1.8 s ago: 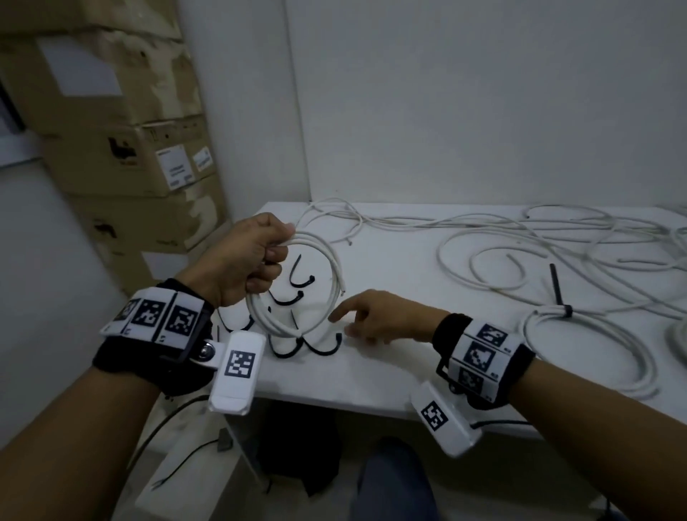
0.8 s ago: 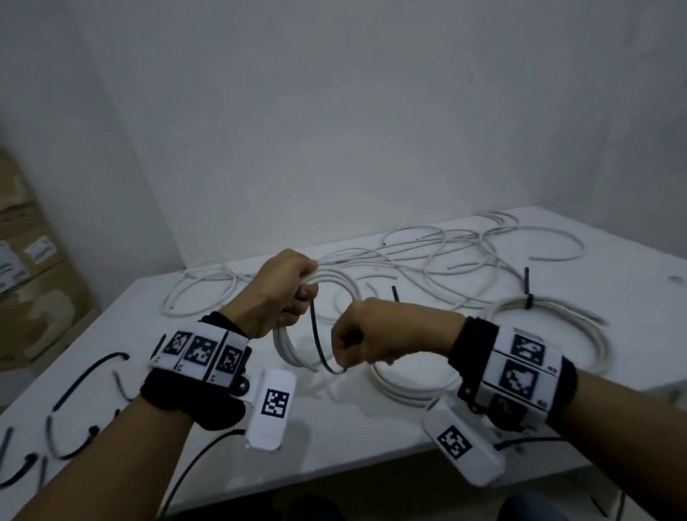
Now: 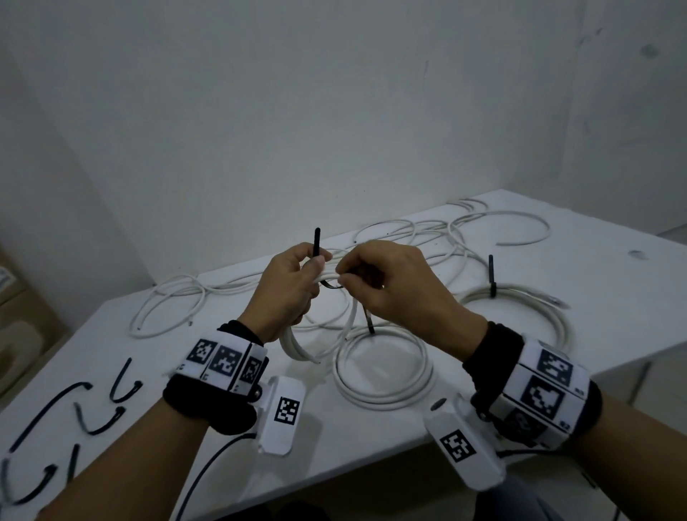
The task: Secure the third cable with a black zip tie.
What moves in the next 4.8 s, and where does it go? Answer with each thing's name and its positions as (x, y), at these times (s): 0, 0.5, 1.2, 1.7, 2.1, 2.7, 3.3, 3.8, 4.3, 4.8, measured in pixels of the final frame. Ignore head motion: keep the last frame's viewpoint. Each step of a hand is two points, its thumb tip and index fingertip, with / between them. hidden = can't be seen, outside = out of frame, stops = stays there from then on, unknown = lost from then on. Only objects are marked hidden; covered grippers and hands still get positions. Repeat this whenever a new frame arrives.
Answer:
white cable: (319, 317) (327, 310) (336, 311) (340, 313) (339, 312) (343, 329) (330, 315) (335, 309) (372, 344) (381, 356)
black zip tie: (318, 256) (347, 269) (348, 279) (351, 275) (363, 230) (358, 234) (307, 224) (306, 222) (337, 279) (358, 294)
left hand: (319, 253)/(330, 261) (326, 260)/(344, 255) (332, 263)/(352, 264) (357, 252)/(364, 249) (354, 248)/(363, 248) (348, 248)/(351, 267) (314, 245)/(316, 256) (317, 258)/(316, 256) (334, 329)/(332, 308) (342, 336)/(348, 319)
right hand: (339, 277)/(340, 273) (350, 248)/(354, 245) (341, 261)/(342, 259) (349, 241)/(363, 249) (362, 185)/(381, 197) (367, 181)/(377, 201) (358, 277)/(362, 282) (365, 284)/(370, 264) (395, 314)/(393, 301) (411, 327)/(416, 325)

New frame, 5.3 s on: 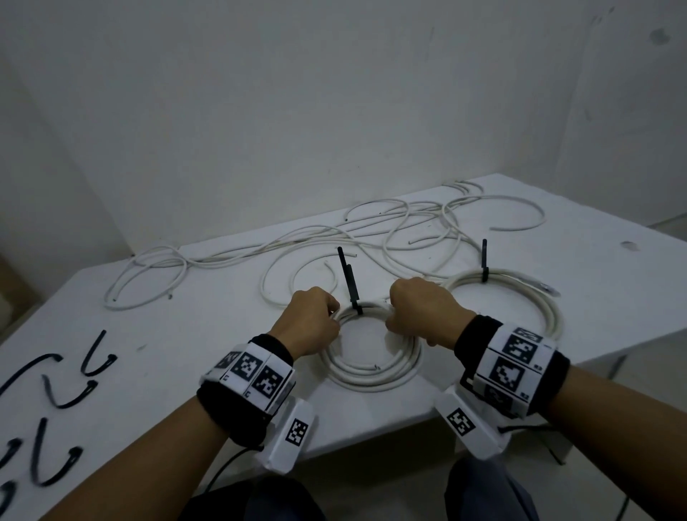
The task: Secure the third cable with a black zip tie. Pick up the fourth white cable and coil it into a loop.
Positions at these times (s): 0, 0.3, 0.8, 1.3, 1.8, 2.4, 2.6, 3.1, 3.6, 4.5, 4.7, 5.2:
white cable: hidden (351, 238) (355, 233) (395, 104) (401, 58) (389, 113) (383, 116) (322, 151) (326, 202) (298, 229) (309, 222) (315, 205)
left hand: (332, 324)/(332, 313) (328, 282)/(317, 274) (324, 230)/(328, 227) (387, 107)/(385, 116) (315, 71)/(323, 90) (352, 104)/(363, 119) (343, 126)/(361, 137) (255, 115)/(293, 149) (285, 143)/(304, 171) (243, 172)/(257, 200) (269, 169)/(288, 200) (301, 138)/(312, 170)
right hand: (399, 314)/(409, 310) (395, 281)/(406, 284) (409, 259)/(416, 263) (405, 98)/(405, 106) (493, 130)/(495, 163) (428, 125)/(406, 139) (398, 135)/(362, 148) (345, 145)/(345, 178) (342, 148)/(338, 159) (363, 193)/(356, 179) (351, 180)/(333, 167) (327, 138)/(311, 152)

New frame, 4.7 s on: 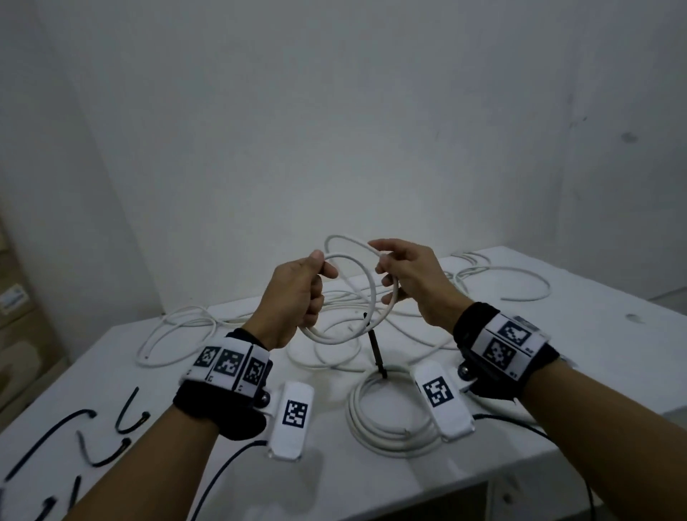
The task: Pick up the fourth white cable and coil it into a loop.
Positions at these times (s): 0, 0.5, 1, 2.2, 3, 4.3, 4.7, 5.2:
white cable: (349, 292) (357, 280) (371, 271) (344, 282) (359, 301) (363, 335) (360, 340) (357, 343)
left hand: (318, 249)/(332, 274) (349, 228)/(354, 251) (356, 216)/(344, 224) (305, 236)/(313, 252) (331, 258)/(335, 272) (364, 280)/(359, 285) (354, 255)/(346, 268) (347, 260)/(342, 275)
right hand: (382, 258)/(368, 247) (368, 227)/(355, 238) (369, 211)/(359, 221) (381, 300)/(383, 297) (379, 254)/(366, 271) (363, 290)/(357, 283) (360, 289)/(348, 272) (351, 287)/(348, 292)

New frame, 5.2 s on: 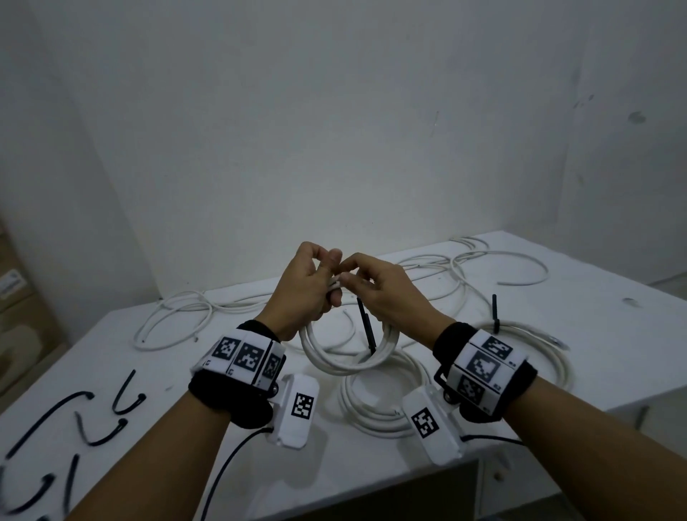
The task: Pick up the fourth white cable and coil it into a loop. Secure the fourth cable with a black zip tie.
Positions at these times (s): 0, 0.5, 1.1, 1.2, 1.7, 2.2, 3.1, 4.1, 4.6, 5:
white cable: (348, 327) (365, 301) (347, 323) (342, 327) (319, 344) (280, 338) (46, 418) (182, 367) (294, 346) (319, 339)
black zip tie: hidden hidden hidden hidden hidden hidden hidden (223, 368) (289, 296) (319, 285)
left hand: (338, 243)/(333, 259) (344, 252)/(339, 269) (337, 274)/(328, 283) (336, 276)/(324, 283) (309, 291)/(306, 298) (248, 290)/(243, 310) (18, 358)/outside (170, 309)/(159, 320) (287, 285)/(274, 298) (316, 285)/(320, 286)
right hand: (341, 270)/(339, 275) (366, 250)/(369, 258) (352, 259)/(349, 276) (342, 268)/(342, 290) (320, 287)/(324, 312) (297, 288)/(294, 312) (132, 441)/(123, 440) (249, 366)/(247, 372) (307, 312)/(304, 315) (339, 296)/(336, 286)

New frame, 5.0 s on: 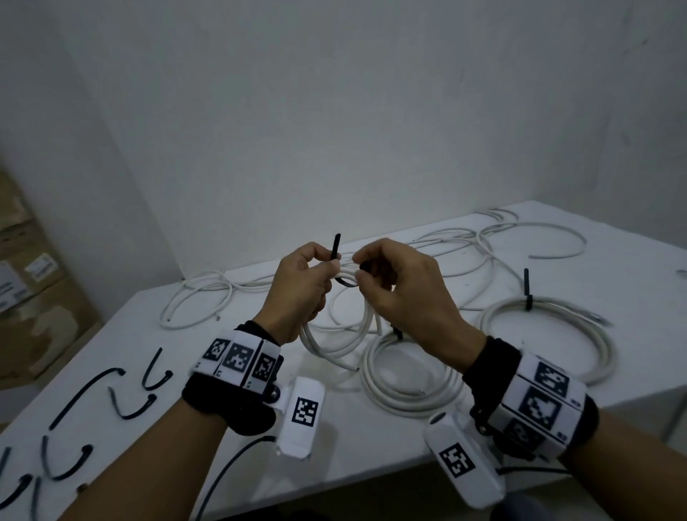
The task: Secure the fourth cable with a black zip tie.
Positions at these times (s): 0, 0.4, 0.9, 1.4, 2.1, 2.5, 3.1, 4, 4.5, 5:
white cable: (339, 317) (342, 316) (351, 312) (368, 311) (362, 329) (368, 329) (363, 345) (362, 327) (361, 332) (369, 329)
black zip tie: (337, 261) (362, 272) (367, 271) (370, 269) (366, 278) (377, 236) (349, 254) (329, 243) (319, 252) (321, 252)
left hand: (334, 262)/(339, 263) (348, 269)/(350, 275) (349, 265)/(355, 273) (356, 270)/(362, 277) (373, 265)/(372, 266) (371, 262)/(368, 270) (354, 278)/(335, 292) (339, 269)/(326, 280) (331, 282)/(329, 286) (336, 281)/(331, 288)
right hand: (359, 272)/(356, 262) (371, 263)/(372, 253) (375, 265)/(377, 257) (369, 272)/(371, 266) (362, 247)/(380, 254) (373, 203)/(385, 214) (376, 251)/(373, 266) (381, 296)/(388, 301) (375, 301)/(380, 307) (382, 319)/(384, 305)

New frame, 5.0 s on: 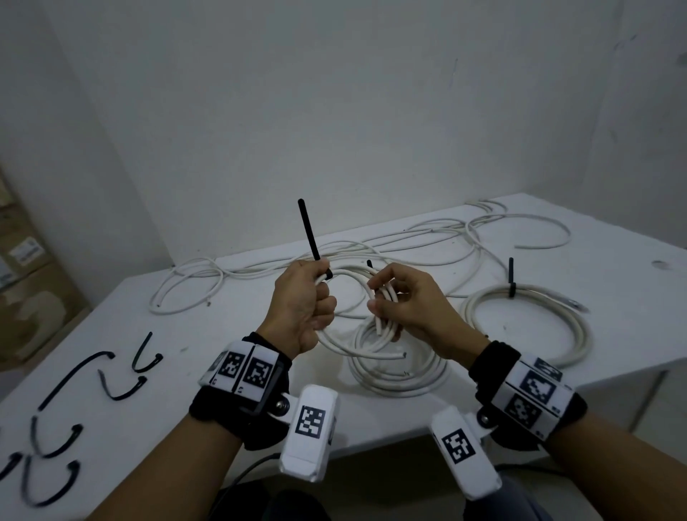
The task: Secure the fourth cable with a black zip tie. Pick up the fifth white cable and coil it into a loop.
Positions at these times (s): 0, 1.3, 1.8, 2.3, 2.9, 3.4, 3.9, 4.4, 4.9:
white cable: (356, 313) (364, 277) (356, 276) (358, 279) (378, 311) (394, 337) stops
black zip tie: (310, 236) (340, 201) (351, 204) (346, 204) (361, 254) (380, 280) stops
left hand: (325, 266)/(319, 272) (377, 306)/(359, 286) (356, 289)/(339, 285) (357, 296)/(353, 298) (367, 320)/(358, 321) (380, 341)/(373, 341) (383, 344)/(365, 355) (339, 263)/(331, 280) (360, 249)/(354, 244)
right hand: (369, 302)/(372, 289) (393, 268)/(393, 273) (376, 280)/(387, 276) (385, 280)/(394, 280) (403, 310)/(421, 318) (415, 341)/(438, 336) (412, 340)/(428, 312) (432, 273)/(434, 273) (431, 274)/(433, 258)

